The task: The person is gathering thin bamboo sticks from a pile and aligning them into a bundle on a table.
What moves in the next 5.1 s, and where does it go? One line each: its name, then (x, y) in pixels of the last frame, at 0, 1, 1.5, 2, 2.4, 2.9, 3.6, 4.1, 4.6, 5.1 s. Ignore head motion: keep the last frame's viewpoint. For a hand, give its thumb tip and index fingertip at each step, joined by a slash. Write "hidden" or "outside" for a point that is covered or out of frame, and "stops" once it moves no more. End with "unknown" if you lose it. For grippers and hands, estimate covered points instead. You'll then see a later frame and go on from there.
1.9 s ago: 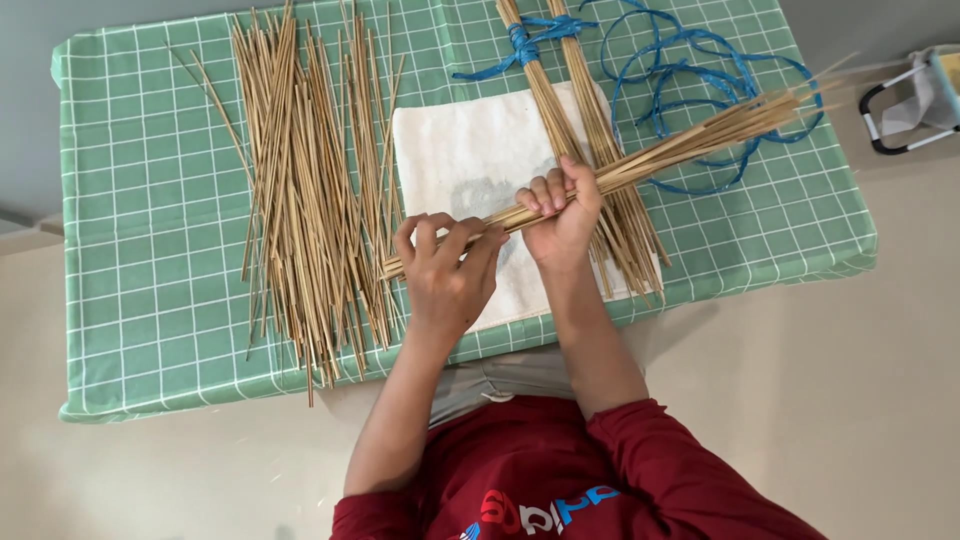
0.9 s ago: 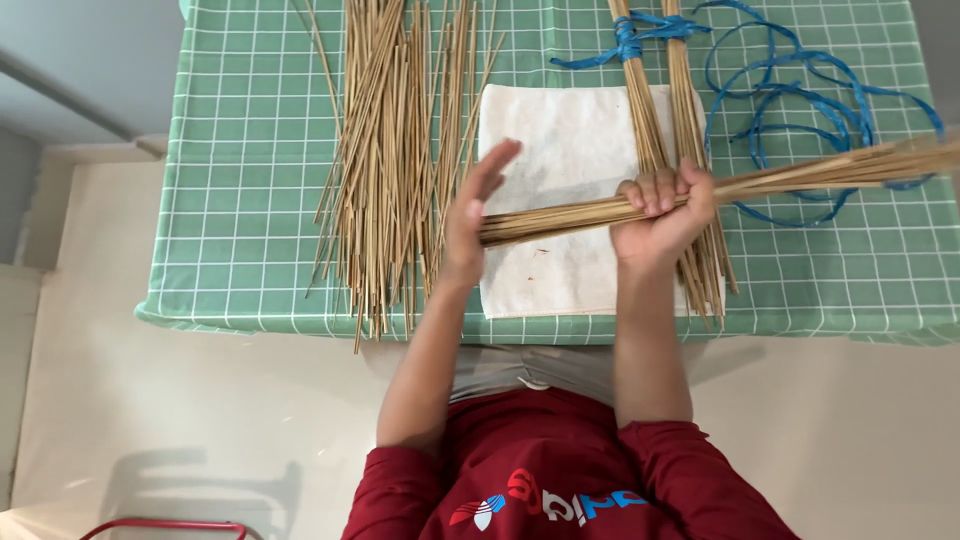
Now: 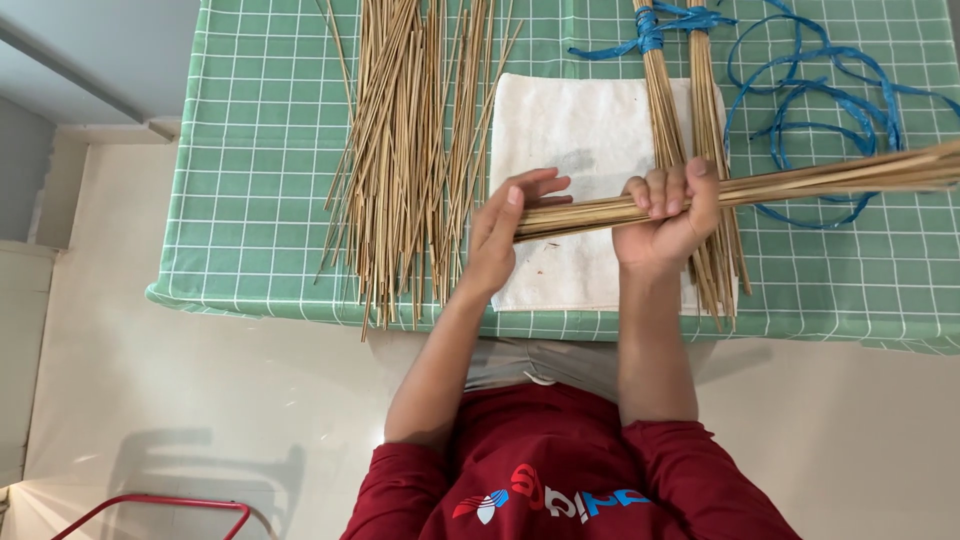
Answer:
untied bundle of bamboo sticks: (735, 191) (729, 203) (732, 205) (730, 204) (734, 203) (738, 205) (736, 202) (735, 193) (727, 195) (715, 189)
left hand: (509, 191)/(558, 173) (475, 207)/(532, 146) (462, 214)/(517, 141) (474, 207)/(524, 143) (482, 204)/(541, 153) (479, 194)/(540, 154) (495, 200)/(571, 184) (486, 198)/(564, 167) (483, 213)/(538, 153) (458, 206)/(501, 131)
right hand: (695, 162)/(692, 198) (675, 183)/(673, 216) (673, 184)/(677, 220) (655, 189)/(657, 221) (665, 182)/(668, 220) (656, 187)/(665, 223) (685, 174)/(669, 227) (665, 180)/(673, 220) (656, 184)/(662, 222) (643, 187)/(652, 223)

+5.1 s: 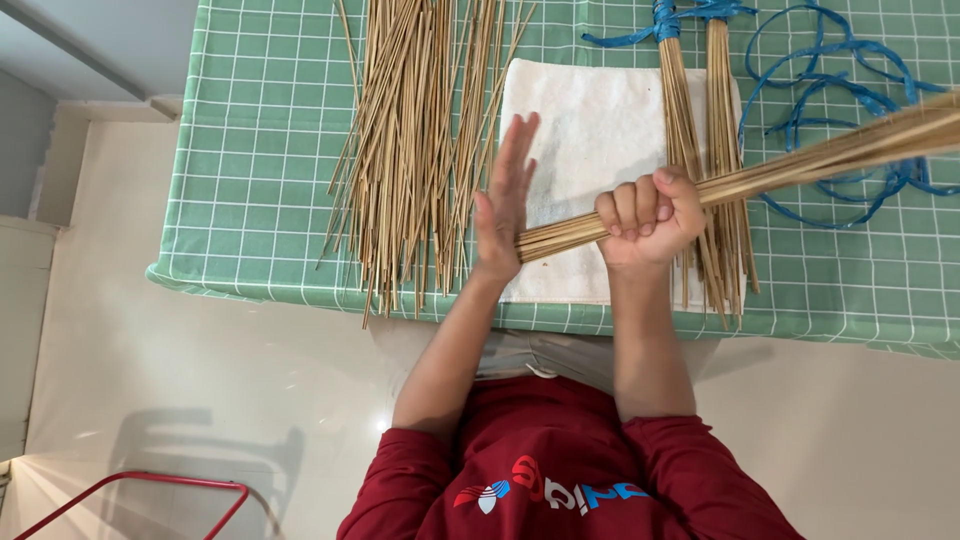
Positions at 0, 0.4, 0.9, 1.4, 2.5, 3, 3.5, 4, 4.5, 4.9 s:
untied bundle of bamboo sticks: (738, 183) (735, 185) (731, 184) (699, 175) (722, 166) (721, 164) (731, 165) (725, 163) (722, 174) (731, 181)
left hand: (471, 194)/(517, 116) (463, 195)/(505, 118) (465, 192)/(515, 121) (423, 197)/(420, 184) (406, 219)/(414, 213) (505, 206)/(516, 197) (573, 217)/(566, 215) (569, 209)/(565, 211) (503, 184)/(541, 170) (531, 196)/(575, 179)
right hand: (661, 180)/(668, 217) (661, 180)/(667, 217) (655, 177)/(662, 215) (653, 167)/(660, 201) (635, 172)/(643, 204) (641, 162)/(640, 200) (656, 156)/(643, 200) (713, 177)/(645, 175) (665, 161)/(651, 201) (652, 172)/(647, 215)

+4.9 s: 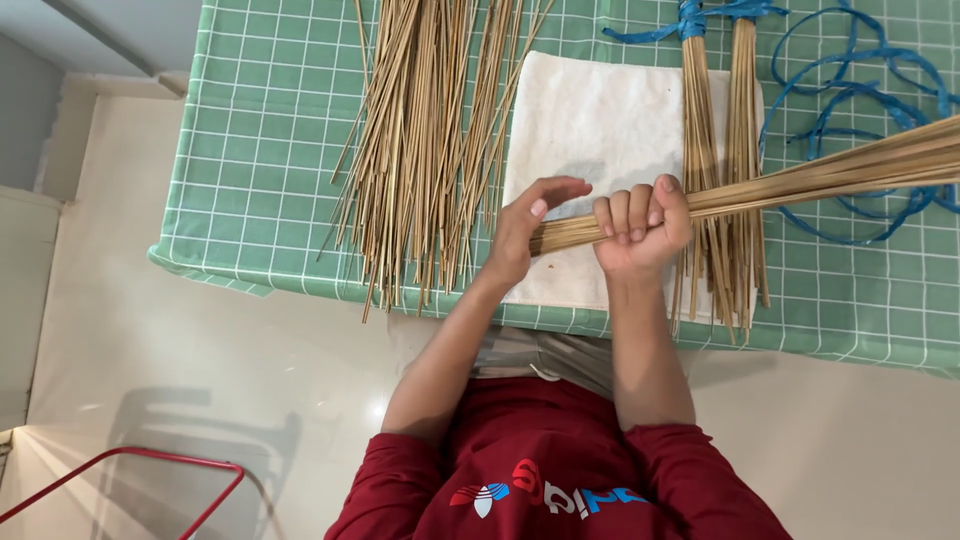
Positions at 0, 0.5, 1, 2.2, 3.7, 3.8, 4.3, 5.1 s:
untied bundle of bamboo sticks: (747, 193) (745, 202) (744, 182) (746, 204) (712, 182) (715, 183) (723, 180) (832, 148)
left hand: (538, 198)/(583, 182) (534, 212)/(570, 181) (506, 199)/(557, 166) (561, 260)/(548, 199) (434, 191)/(434, 201) (440, 191)/(434, 199) (395, 169)/(406, 167) (561, 219)/(568, 214)
right hand: (664, 179)/(656, 223) (655, 192)/(657, 226) (637, 191)/(641, 222) (686, 176)/(671, 227) (638, 171)/(637, 211) (639, 173)/(638, 212) (638, 170)/(639, 209) (715, 202)/(655, 157)

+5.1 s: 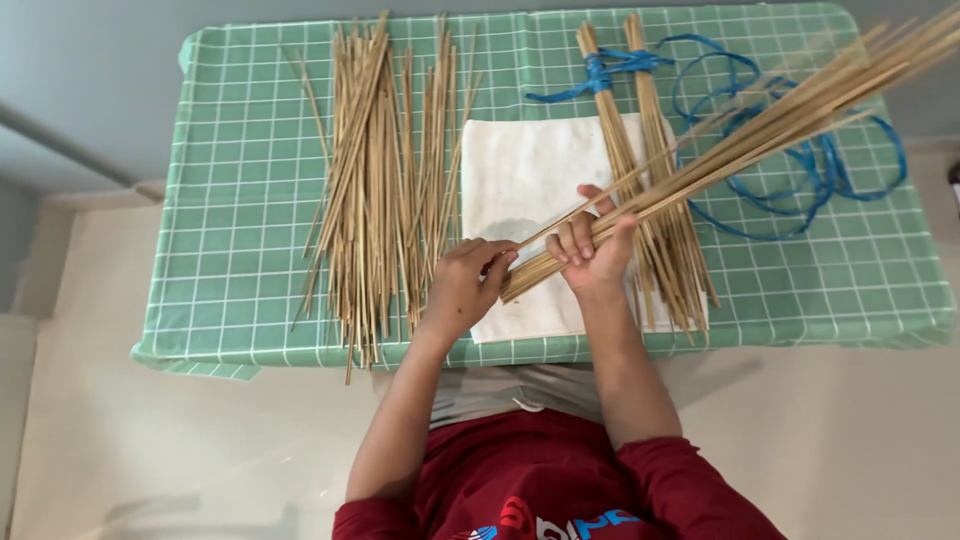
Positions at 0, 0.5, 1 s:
untied bundle of bamboo sticks: (717, 162) (716, 196) (689, 216)
single thin bamboo stick: (670, 148) (722, 164) hidden
left hand: (512, 255)/(517, 249) (530, 257)/(537, 250) (531, 258)/(505, 231)
right hand: (639, 220)/(582, 190) (601, 209)/(601, 229) (622, 195)/(625, 224)

